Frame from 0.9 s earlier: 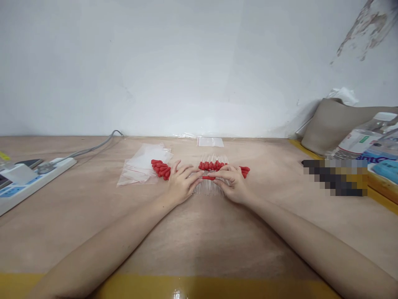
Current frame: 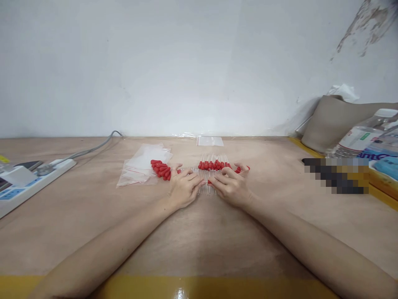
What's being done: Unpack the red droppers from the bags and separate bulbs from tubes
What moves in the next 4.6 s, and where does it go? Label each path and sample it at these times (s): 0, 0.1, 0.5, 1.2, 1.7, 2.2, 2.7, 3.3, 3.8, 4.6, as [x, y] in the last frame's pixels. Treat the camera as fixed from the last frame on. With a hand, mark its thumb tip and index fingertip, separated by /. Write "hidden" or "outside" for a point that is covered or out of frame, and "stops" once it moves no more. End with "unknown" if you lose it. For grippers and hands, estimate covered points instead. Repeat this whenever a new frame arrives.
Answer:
red dropper bulb: [210, 183] [210, 182] [217, 175] [241, 167] [244, 167] hidden hidden hidden hidden hidden
red dropper bulb: [228, 166] [228, 166] [228, 166] [228, 166] [228, 166] [226, 165] [220, 163] [212, 180] stops
clear dropper tube: hidden hidden hidden hidden hidden hidden [208, 157] [203, 180] stops
left hand: [204, 181]/[202, 183] [204, 180]/[202, 184] [197, 177]/[194, 184] [199, 181]/[203, 182] [207, 196]/[210, 181] [203, 195]/[206, 183] [198, 176]/[201, 165] [202, 178]/[207, 175] [203, 180]/[204, 180] [204, 180]/[204, 181]
right hand: [213, 182]/[209, 183] [216, 181]/[209, 183] [223, 174]/[217, 174] [242, 169]/[246, 166] [242, 160]/[246, 162] [218, 165]/[224, 168] [222, 164]/[219, 164] [209, 181]/[208, 179] [208, 183]/[211, 185] [213, 181]/[210, 183]

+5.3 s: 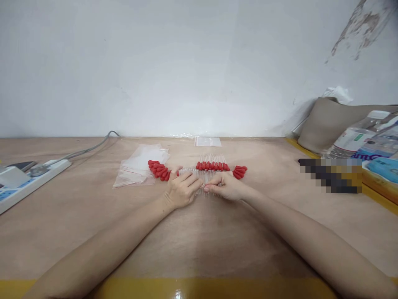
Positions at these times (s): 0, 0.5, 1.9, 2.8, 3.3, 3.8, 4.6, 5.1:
red dropper bulb: [207, 186] [208, 184] [243, 161] [243, 166] hidden hidden hidden hidden
red dropper bulb: hidden hidden hidden hidden [220, 166] [221, 165] [214, 180] [214, 185]
left hand: [200, 184]/[200, 184] [199, 180]/[197, 184] [201, 187]/[206, 185] [206, 197]/[208, 183] [212, 198]/[212, 181] [210, 192]/[210, 182] [202, 181]/[204, 178] [205, 185]/[206, 185]
right hand: [204, 188]/[212, 197] [211, 181]/[211, 182] [242, 160]/[244, 161] [243, 163]/[243, 165] [225, 168]/[228, 166] [221, 164]/[220, 164] [220, 182]/[215, 178] [212, 186]/[212, 186]

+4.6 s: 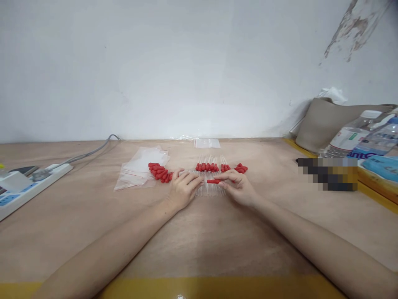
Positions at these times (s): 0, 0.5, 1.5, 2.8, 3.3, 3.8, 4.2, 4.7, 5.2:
red dropper bulb: [213, 181] [213, 186] [227, 174] [237, 170] hidden hidden hidden hidden hidden
clear dropper tube: [203, 181] [206, 185] [194, 177] hidden hidden hidden hidden hidden hidden
red dropper bulb: hidden hidden hidden [229, 169] [229, 169] [229, 164] [218, 187] [215, 189] [213, 189]
clear dropper tube: hidden hidden hidden hidden hidden [217, 161] [209, 185] [208, 188] [207, 189]
left hand: [202, 183]/[203, 180] [204, 186]/[205, 186] [192, 179]/[194, 182] [206, 199]/[210, 184] [207, 197]/[208, 183] [202, 184]/[205, 170] [206, 186]/[209, 183] [206, 187]/[207, 187] [206, 187]/[206, 190]
right hand: [219, 183]/[215, 179] [212, 187]/[212, 187] [228, 176]/[224, 175] [235, 163]/[235, 166] [226, 168]/[231, 166] [227, 166]/[228, 169] [218, 186]/[219, 189] [214, 189]/[215, 191] [219, 188]/[213, 189]

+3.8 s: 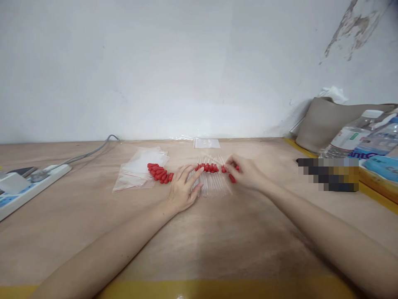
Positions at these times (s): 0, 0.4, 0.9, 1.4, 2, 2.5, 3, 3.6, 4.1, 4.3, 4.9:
red dropper bulb: [229, 164] [217, 188] [215, 189] [213, 189] [212, 191] [211, 190] [216, 190] [248, 154] [242, 160] [244, 164] [241, 166]
clear dropper tube: [216, 161] [208, 186] [207, 188] [206, 189] [206, 191] [206, 190] [208, 191] [193, 172] hidden hidden hidden
left hand: [201, 185]/[205, 170] [206, 186]/[209, 183] [206, 188]/[206, 187] [206, 188]/[205, 190] [205, 189]/[207, 191] [205, 188]/[204, 191] [205, 188]/[202, 198] [190, 178]/[198, 172] [203, 194]/[207, 179] [205, 198]/[208, 181] [206, 196]/[208, 184]
right hand: [226, 166]/[227, 169] [218, 187]/[219, 190] [214, 190]/[215, 192] [219, 188]/[213, 190] unknown

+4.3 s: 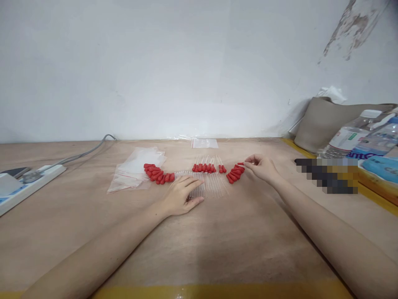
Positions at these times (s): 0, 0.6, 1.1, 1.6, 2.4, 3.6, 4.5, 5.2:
red dropper bulb: [224, 169] [224, 169] [224, 169] [223, 164] [206, 191] [217, 181] [240, 162] hidden
clear dropper tube: hidden hidden hidden [212, 162] [202, 190] [195, 182] [208, 186] hidden
left hand: [202, 199]/[205, 182] [203, 198]/[205, 184] [193, 183]/[193, 184] [200, 188]/[193, 170] [198, 189]/[202, 190] [191, 178]/[191, 189] [209, 190]/[211, 188] [192, 189]/[194, 183]
right hand: [243, 163]/[245, 164] [241, 159]/[242, 161] [222, 169]/[226, 167] [219, 167]/[218, 165] [206, 190]/[210, 195] [223, 178]/[219, 183] [240, 160]/[242, 161] [226, 163]/[230, 165]

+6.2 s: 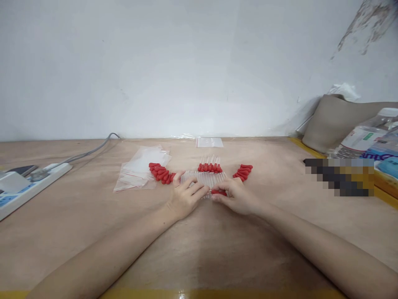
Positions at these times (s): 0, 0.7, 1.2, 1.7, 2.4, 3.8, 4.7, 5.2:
red dropper bulb: [217, 192] [213, 192] [212, 192] [211, 191] [237, 170] [247, 166] stops
clear dropper tube: [207, 191] [206, 191] [205, 192] [205, 191] [192, 175] hidden hidden hidden
left hand: [204, 190]/[208, 190] [204, 190]/[205, 192] [204, 189]/[206, 190] [205, 189]/[204, 193] [189, 176]/[192, 182] [224, 203]/[231, 186] [231, 182]/[230, 182] [219, 167]/[219, 168]
right hand: [213, 195]/[216, 200] [213, 192]/[219, 198] [209, 194]/[214, 199] [215, 190]/[218, 194] [235, 170]/[231, 171] [251, 159]/[251, 163] [256, 158]/[256, 162] [255, 159]/[255, 163]

